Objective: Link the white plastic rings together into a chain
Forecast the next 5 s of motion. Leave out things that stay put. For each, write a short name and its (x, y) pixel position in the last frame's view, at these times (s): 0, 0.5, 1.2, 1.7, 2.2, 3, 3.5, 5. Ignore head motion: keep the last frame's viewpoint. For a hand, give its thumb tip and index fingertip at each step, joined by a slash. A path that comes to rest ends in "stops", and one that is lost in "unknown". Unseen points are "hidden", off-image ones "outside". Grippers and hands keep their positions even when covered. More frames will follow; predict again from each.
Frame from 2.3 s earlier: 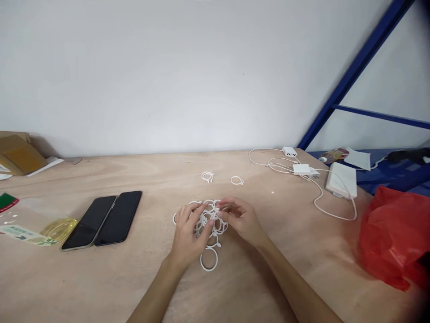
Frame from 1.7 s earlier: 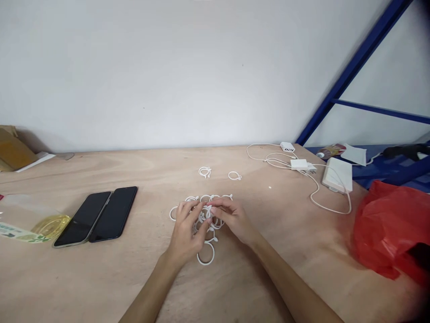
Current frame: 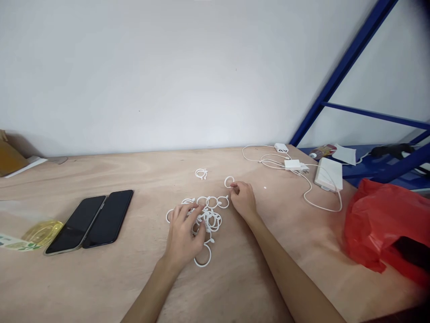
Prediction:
white plastic ring: (230, 182) (220, 199) (205, 210) (203, 212) hidden hidden hidden hidden
white plastic ring: (202, 172) (202, 172) (202, 172) (202, 172) (202, 172) (218, 172) (224, 168) (203, 212)
left hand: (200, 221)/(206, 207) (199, 214)/(195, 195) (204, 217)/(203, 203) (205, 217)/(204, 205) (200, 224)/(206, 202) (203, 223)/(207, 206) (202, 222)/(206, 206) (208, 222)/(204, 204)
right hand: (234, 189)/(230, 187) (213, 199)/(209, 191) (205, 207)/(202, 203) (205, 207)/(205, 210) (207, 185)/(206, 179) (224, 171)/(222, 171) (228, 164)/(223, 164) (210, 207)/(213, 200)

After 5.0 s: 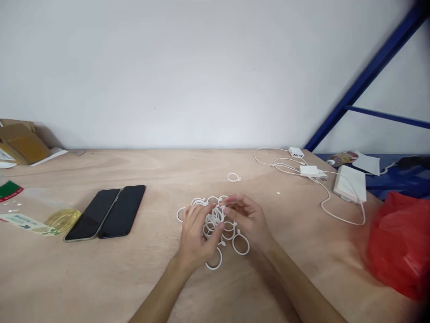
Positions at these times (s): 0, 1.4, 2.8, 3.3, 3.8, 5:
white plastic ring: (233, 177) (233, 177) (218, 210) (221, 213) (220, 214) hidden
left hand: (221, 224)/(217, 205) (219, 221)/(220, 212) (218, 220)/(216, 199) (220, 221)/(220, 207) (217, 221)/(217, 204) (174, 259)/(171, 227)
right hand: (225, 209)/(227, 202) (223, 209)/(221, 211) (227, 208)/(221, 209) (225, 211)/(220, 211) (225, 213)/(218, 214) (264, 267)/(266, 232)

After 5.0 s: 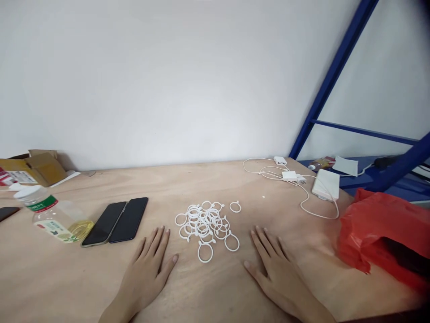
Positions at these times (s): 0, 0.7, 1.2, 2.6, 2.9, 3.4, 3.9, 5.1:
pile of white plastic rings: (205, 223) (205, 223) (216, 215) (220, 188) stops
white plastic ring: hidden hidden hidden (205, 226) (202, 226) (203, 232) (202, 232) (181, 218)
left hand: (173, 259)/(170, 230) (185, 264)/(172, 224) (217, 242)/(197, 206) (201, 215)/(202, 215) (198, 219)/(197, 223) (199, 222)/(199, 223) (196, 223)/(192, 239) (203, 230)/(207, 232)

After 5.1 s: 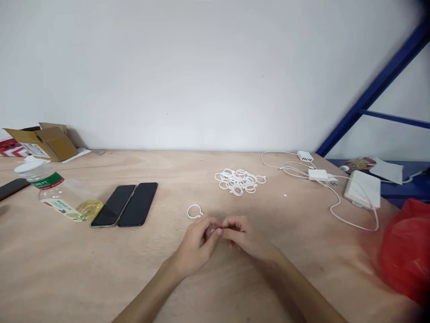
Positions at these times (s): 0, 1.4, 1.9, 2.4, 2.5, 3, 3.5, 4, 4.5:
white plastic ring: (214, 230) (203, 215) stops
white plastic ring: hidden (239, 194) (233, 210) (223, 242) (227, 240) (224, 231) (223, 226) (207, 216) (208, 213)
white plastic ring: hidden hidden (240, 192) (240, 192) (240, 192) (240, 192) (240, 192) (238, 191) (221, 226)
left hand: (220, 228)/(224, 230) (202, 224)/(210, 217) (210, 216)/(214, 209) (220, 227)/(216, 236) (220, 226)/(215, 236) (219, 227)/(216, 232) (214, 222)/(213, 232) (208, 225)/(214, 217) (216, 219)/(220, 224)
right hand: (218, 230)/(224, 238) (239, 197)/(237, 191) (233, 207)/(230, 214) (219, 234)/(223, 246) (221, 232)/(225, 240) (229, 223)/(230, 237) (228, 230)/(232, 232) (237, 200)/(237, 194) (223, 222)/(225, 227)

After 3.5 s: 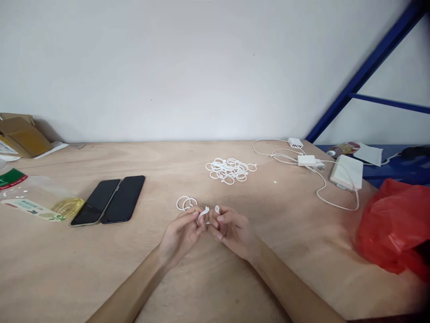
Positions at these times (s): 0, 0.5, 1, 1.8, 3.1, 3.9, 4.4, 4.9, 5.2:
white plastic ring: (183, 203) (183, 203) (183, 203) (183, 203) (183, 203) (183, 203) (178, 199) (172, 194) (172, 194)
white plastic ring: (190, 205) (190, 205) (190, 205) (190, 205) (190, 205) (190, 205) (184, 199) (178, 192) (178, 192)
white plastic ring: (210, 216) (195, 207) (196, 204) (196, 204) (196, 204) (196, 204) (193, 196) (190, 189) (190, 189)
white plastic ring: (229, 180) (228, 180) (208, 216) (205, 219) (207, 229) (207, 229) (194, 208) (186, 201) (186, 201)
white plastic ring: hidden hidden hidden hidden (206, 215) (207, 218) (195, 205) (188, 199) (188, 199)
white plastic ring: hidden hidden hidden hidden (246, 184) (246, 184) (234, 190) (203, 231) (203, 224)
left hand: (201, 213)/(200, 223) (196, 216)/(203, 207) (204, 210)/(208, 214) (207, 228)/(212, 229) (204, 211)/(208, 217) (206, 225)/(212, 229) (201, 217)/(202, 212) (205, 210)/(208, 214) (205, 209)/(206, 217)
right hand: (216, 219)/(220, 222) (227, 189)/(227, 183) (210, 213)/(214, 217) (224, 199)/(221, 196) (206, 216)/(212, 212) (231, 198)/(227, 194) (233, 194)/(231, 196) (208, 217)/(211, 222) (202, 223)/(208, 217)

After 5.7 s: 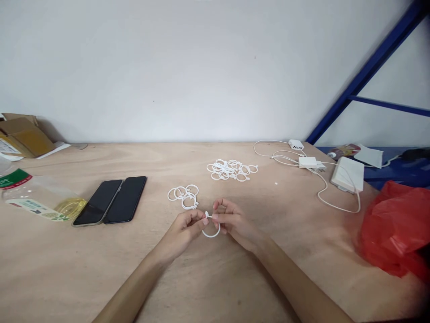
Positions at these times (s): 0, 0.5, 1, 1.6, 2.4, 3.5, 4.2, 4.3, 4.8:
white plastic ring: (211, 226) (214, 224) (196, 208) (200, 208) (200, 203) hidden hidden hidden hidden
white plastic ring: (241, 177) (241, 177) (241, 177) (244, 177) (203, 214) (201, 206) stops
white plastic ring: hidden hidden hidden hidden hidden hidden hidden (219, 195) (209, 223)
left hand: (211, 217)/(210, 225) (206, 214)/(200, 229) (201, 218)/(204, 219) (196, 215)/(202, 212) (200, 210)/(201, 221) (199, 213)/(202, 219) (202, 214)/(206, 213) (202, 211)/(208, 208) (206, 215)/(204, 229)
right hand: (212, 216)/(215, 210) (220, 215)/(222, 211) (236, 193)/(237, 183) (234, 188)/(240, 182) (204, 212)/(206, 218) (217, 196)/(216, 195) unknown

